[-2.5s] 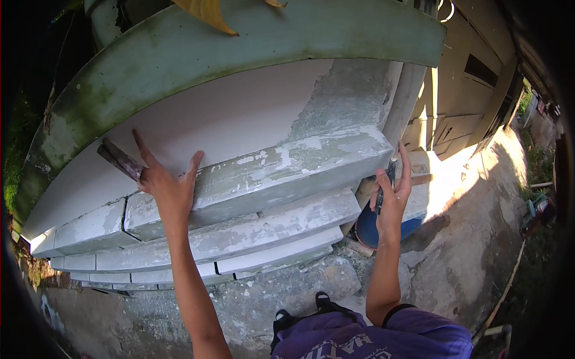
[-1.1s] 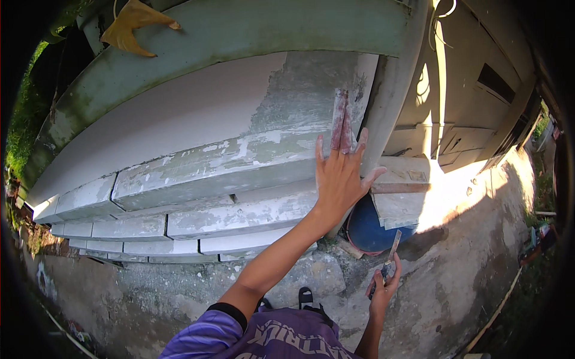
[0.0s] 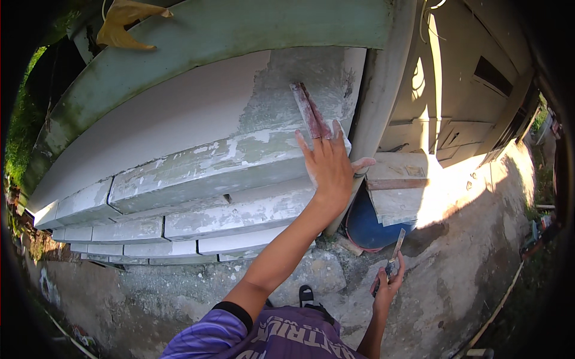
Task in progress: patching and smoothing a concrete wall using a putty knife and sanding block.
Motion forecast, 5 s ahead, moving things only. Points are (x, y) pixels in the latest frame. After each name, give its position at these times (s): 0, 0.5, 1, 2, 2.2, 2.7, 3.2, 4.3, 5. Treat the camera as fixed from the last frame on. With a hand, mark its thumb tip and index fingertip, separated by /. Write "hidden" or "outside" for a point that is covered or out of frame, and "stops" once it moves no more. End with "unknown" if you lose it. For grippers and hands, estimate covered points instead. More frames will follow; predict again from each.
folded reddish sandpaper: (311, 111) (314, 154) (156, 221) (133, 160) (134, 160) (138, 159) stops
putty knife with black handle: (393, 260) (382, 260) (354, 228) (274, 119) (258, 115) (261, 111) (256, 110) (233, 113) (232, 111)
left hand: (373, 162)/(335, 125) (350, 186)/(344, 179) (217, 206)/(198, 201) (156, 181)/(157, 171) (160, 181)/(158, 173) stops
right hand: (382, 268)/(400, 253) (370, 266)/(389, 252) (350, 246)/(363, 225) (284, 86)/(315, 86) (268, 75)/(297, 78) (268, 65)/(287, 72) (266, 64)/(285, 70) (234, 80)/(245, 84) (224, 89)/(233, 97)

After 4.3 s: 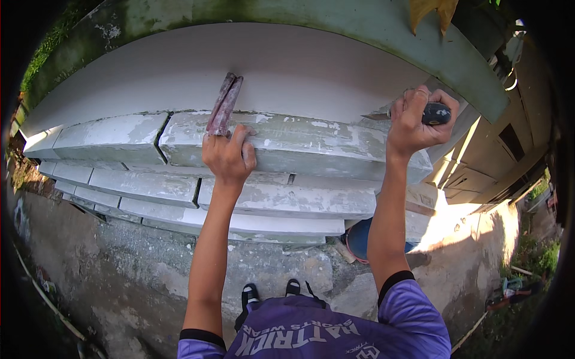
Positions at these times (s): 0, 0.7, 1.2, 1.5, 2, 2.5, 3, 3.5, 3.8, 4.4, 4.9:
folded reddish sandpaper: (225, 104) (224, 105) (225, 106) (226, 106) (227, 104) (229, 103) (227, 105) (224, 106) (220, 106) (217, 105) (212, 103)
putty knife with black handle: (400, 114) (405, 114) (402, 114) (414, 125) (400, 117) (401, 117) (402, 117) (398, 152) (350, 167) (361, 167) (441, 195)
left hand: (248, 141)/(246, 126) (247, 142)/(245, 128) (247, 142)/(244, 126) (248, 141)/(246, 127) (247, 141)/(246, 126) (248, 142)/(247, 129) (247, 142)/(245, 128) (245, 141)/(245, 130) (241, 141)/(241, 129) (236, 140)/(236, 128) (227, 139)/(229, 124)
right hand: (415, 91)/(425, 101) (405, 92)/(412, 104) (404, 93)/(409, 103) (402, 94)/(409, 104) (404, 93)/(409, 104) (401, 93)/(407, 104) (405, 96)/(411, 107) (403, 158)/(409, 168) (332, 192)/(342, 187) (354, 193)/(357, 181) (435, 205)/(441, 199)

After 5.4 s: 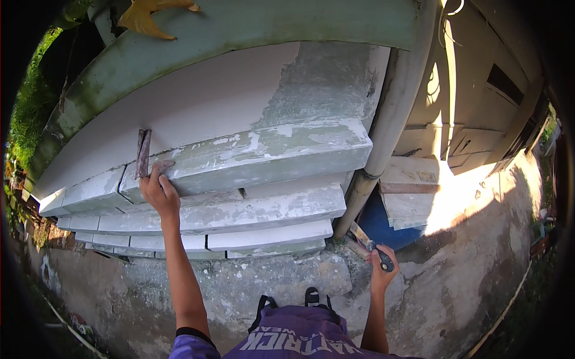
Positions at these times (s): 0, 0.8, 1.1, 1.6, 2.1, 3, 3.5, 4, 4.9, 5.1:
folded reddish sandpaper: (143, 153) (206, 265) (186, 261) (170, 240) (147, 175) (155, 168) (155, 168) (157, 166) stops
putty knife with black handle: (372, 247) (373, 229) (346, 228) (321, 233) (315, 105) (319, 103) (317, 102) (317, 101) (321, 92) (320, 89)
left hand: (161, 177)/(162, 164) (229, 282)/(225, 276) (207, 279)/(203, 273) (187, 262)/(183, 255) (183, 198)/(171, 175) (187, 189)/(175, 171) (185, 189)/(174, 170) (187, 186)/(177, 168) (184, 181)/(177, 166) (184, 181)/(177, 167)
right hand: (375, 251)/(377, 247) (388, 236)/(374, 231) (354, 243)/(342, 237) (303, 247)/(328, 225) (310, 130)/(317, 97) (311, 125)/(318, 95) (308, 123)/(316, 94) (309, 120)/(316, 93) (312, 110)/(318, 86) (312, 106)/(315, 82)

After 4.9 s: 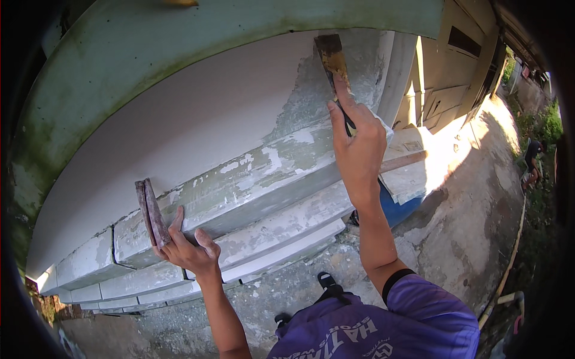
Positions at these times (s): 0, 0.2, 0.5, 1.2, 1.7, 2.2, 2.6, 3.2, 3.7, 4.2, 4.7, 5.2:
putty knife with black handle: (339, 86) (336, 83) (338, 68) (340, 94) (343, 68) (341, 96) (339, 70) (349, 67) (341, 106) (341, 98) (337, 88) (338, 65)
right hand: (331, 108)/(335, 80) (328, 104)/(331, 76) (329, 88)/(335, 62) (331, 118)/(335, 89) (334, 86)/(341, 61) (338, 117)/(343, 90) (334, 92)/(343, 70) (341, 84)/(349, 57) (334, 127)/(340, 97) (333, 119)/(339, 89) (331, 111)/(338, 83) (333, 87)/(340, 64)

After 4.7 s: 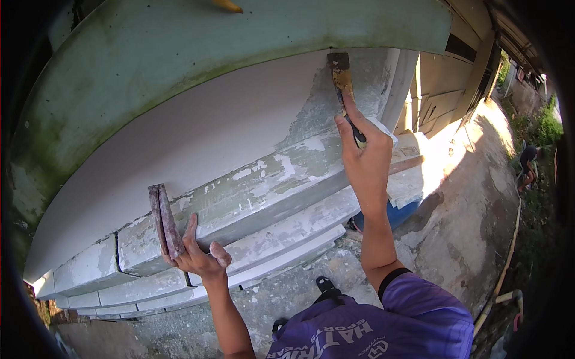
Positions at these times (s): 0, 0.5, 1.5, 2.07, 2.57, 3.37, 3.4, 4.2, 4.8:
folded reddish sandpaper: (165, 222) (163, 220) (168, 218) (168, 217) (174, 210) (161, 213) (163, 214) (195, 123) (187, 110)
putty knife with black handle: (346, 99) (347, 77) (344, 78) (373, 143) (367, 230) (337, 286) (338, 285) (370, 147) (351, 83)
left hand: (210, 240)/(189, 218) (208, 239)/(187, 217) (210, 237)/(189, 216) (211, 236)/(191, 213) (214, 230)/(197, 209) (202, 233)/(183, 216) (201, 233)/(182, 217) (245, 150)/(237, 107) (242, 148)/(229, 100)
right hand: (340, 121)/(347, 93) (343, 97)/(349, 75) (336, 96)/(339, 73) (370, 156)/(375, 130) (366, 242)/(372, 221) (339, 297)/(337, 282) (339, 296)/(338, 281) (371, 165)/(374, 130) (339, 101)/(344, 67)

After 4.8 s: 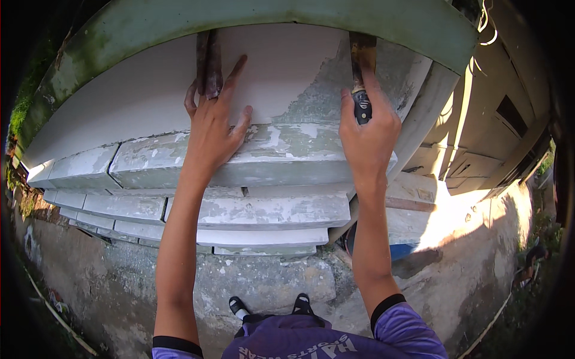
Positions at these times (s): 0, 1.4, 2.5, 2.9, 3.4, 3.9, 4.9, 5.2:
putty knife with black handle: (362, 84) (359, 96) (352, 114) (353, 112) (349, 108) (354, 85) (349, 105) (348, 100)
left hand: (244, 111)/(244, 66) (253, 116)/(247, 68) (256, 114)/(249, 67) (262, 114)/(247, 69) stops
right hand: (345, 98)/(359, 67) (349, 97)/(352, 51) (342, 118)/(347, 73) (345, 111)/(348, 66) (343, 106)/(346, 63) (343, 80)/(352, 38) (343, 104)/(350, 59) (342, 105)/(348, 65)

